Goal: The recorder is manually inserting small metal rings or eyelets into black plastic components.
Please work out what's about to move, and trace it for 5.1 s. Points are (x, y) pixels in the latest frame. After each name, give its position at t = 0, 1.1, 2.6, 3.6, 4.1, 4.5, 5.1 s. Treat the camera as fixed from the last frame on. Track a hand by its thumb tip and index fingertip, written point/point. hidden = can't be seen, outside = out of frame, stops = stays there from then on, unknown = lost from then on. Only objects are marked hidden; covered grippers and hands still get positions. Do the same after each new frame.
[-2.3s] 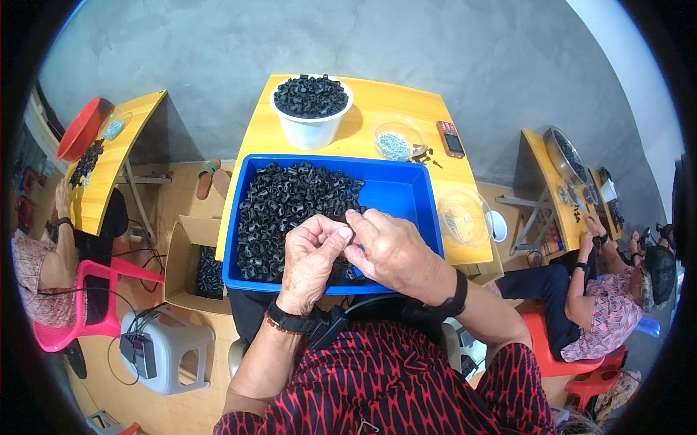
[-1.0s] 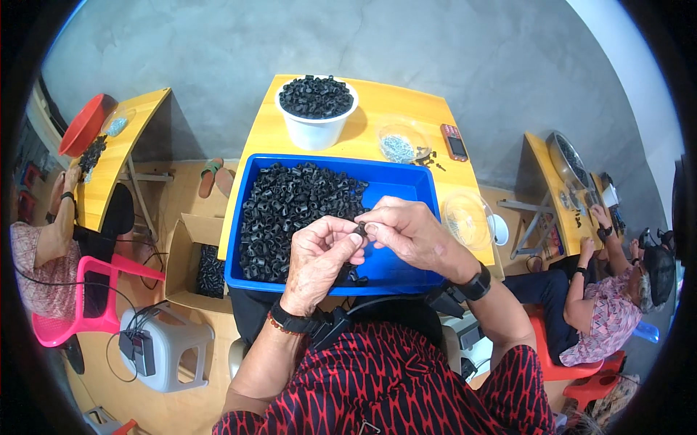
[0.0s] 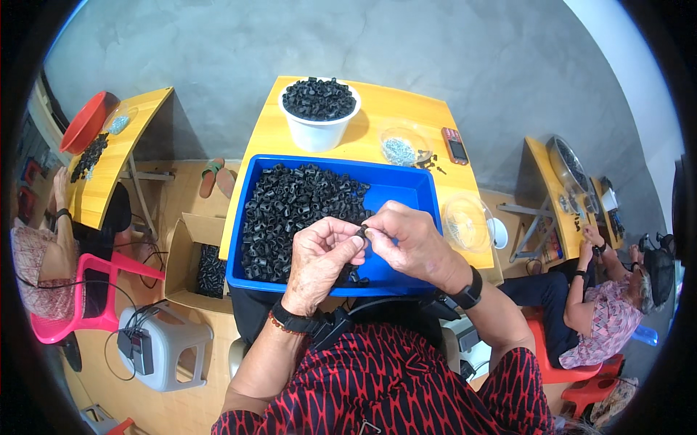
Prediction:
right hand: (374, 236)/(372, 228) (375, 239)/(371, 229) (374, 231)/(363, 226) (370, 231)/(364, 226) (356, 251)/(358, 223) (357, 250)/(362, 230) (351, 247)/(365, 236)

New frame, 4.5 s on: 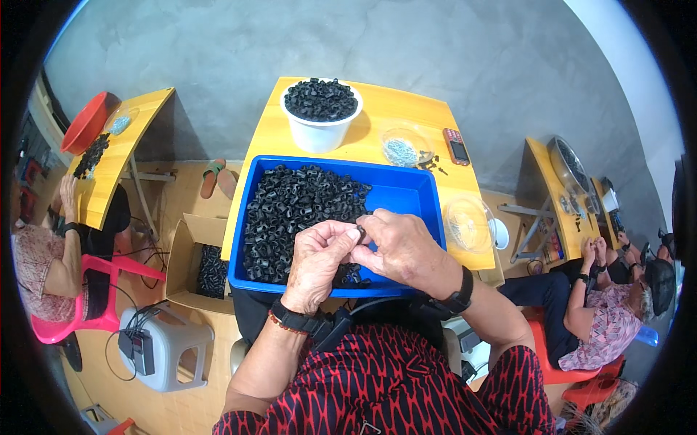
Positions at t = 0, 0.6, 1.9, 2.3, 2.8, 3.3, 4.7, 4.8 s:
right hand: (359, 251)/(364, 231) (353, 248)/(367, 237) (352, 251)/(360, 236) (363, 227)/(356, 224) (372, 224)/(365, 212) (371, 230)/(365, 221) (354, 255)/(360, 228) (351, 255)/(358, 229)

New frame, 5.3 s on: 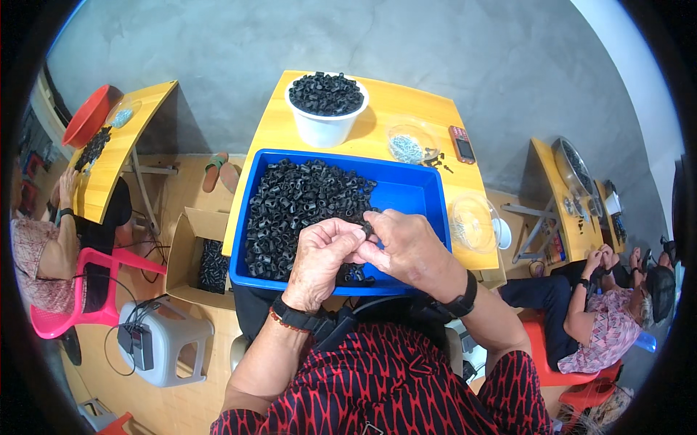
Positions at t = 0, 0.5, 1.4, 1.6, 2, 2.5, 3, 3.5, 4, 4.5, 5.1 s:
black plastic component: (367, 231) (360, 225) (347, 214) (343, 212) (218, 214) hidden hidden hidden hidden hidden hidden
black plastic component: hidden hidden hidden hidden (371, 262) (375, 251) (383, 257) (391, 263) (378, 233) stops
left hand: (358, 229)/(361, 232) (358, 234)/(360, 237) (344, 220)/(344, 211) (338, 218)/(335, 205) (214, 229)/(211, 216) (199, 261)/(187, 259) (295, 256)/(292, 247) (386, 255)/(378, 249) (373, 226)/(375, 224) (373, 235)/(376, 228) (376, 233)/(379, 228)
right hand: (362, 248)/(371, 225) (357, 250)/(363, 227) (382, 273)/(384, 259) (377, 280)/(378, 266) (380, 264)/(379, 255) (385, 257)/(378, 246) (380, 262)/(385, 251) (407, 263)/(409, 258) (471, 213)/(469, 213) (462, 220)/(463, 220) (450, 225)/(448, 213)

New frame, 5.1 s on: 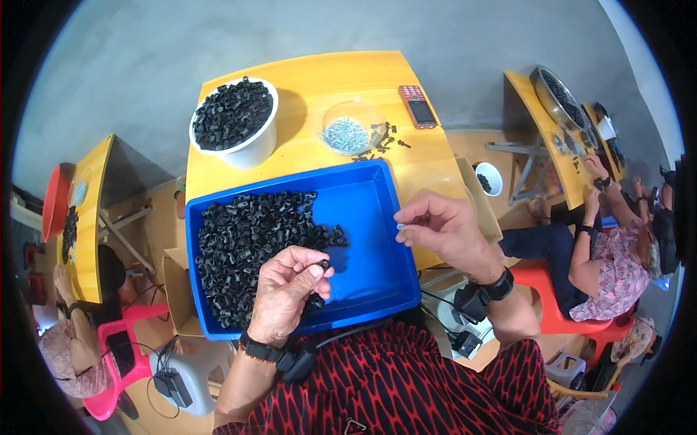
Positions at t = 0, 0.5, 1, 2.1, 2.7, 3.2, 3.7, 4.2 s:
black plastic component: (325, 264) (325, 262) (321, 260) (272, 250) (246, 250) (256, 250) (286, 254) (296, 255)
small metal ring: (400, 226) (341, 242) (330, 247) (272, 249) (246, 249) (256, 249) (286, 253) hidden
left hand: (319, 266)/(323, 257) (319, 264)/(323, 253) (316, 261)/(318, 252) (267, 256)/(269, 247) (241, 259)/(242, 241) (249, 258)/(252, 241) (279, 258)/(282, 246) (292, 260)/(293, 250)
right hand: (405, 233)/(400, 219) (352, 245)/(344, 231) (340, 250)/(332, 240) (345, 223)/(335, 213) (333, 265)/(328, 259) (328, 264)/(331, 259) (311, 244)/(304, 239) (304, 247)/(299, 246)

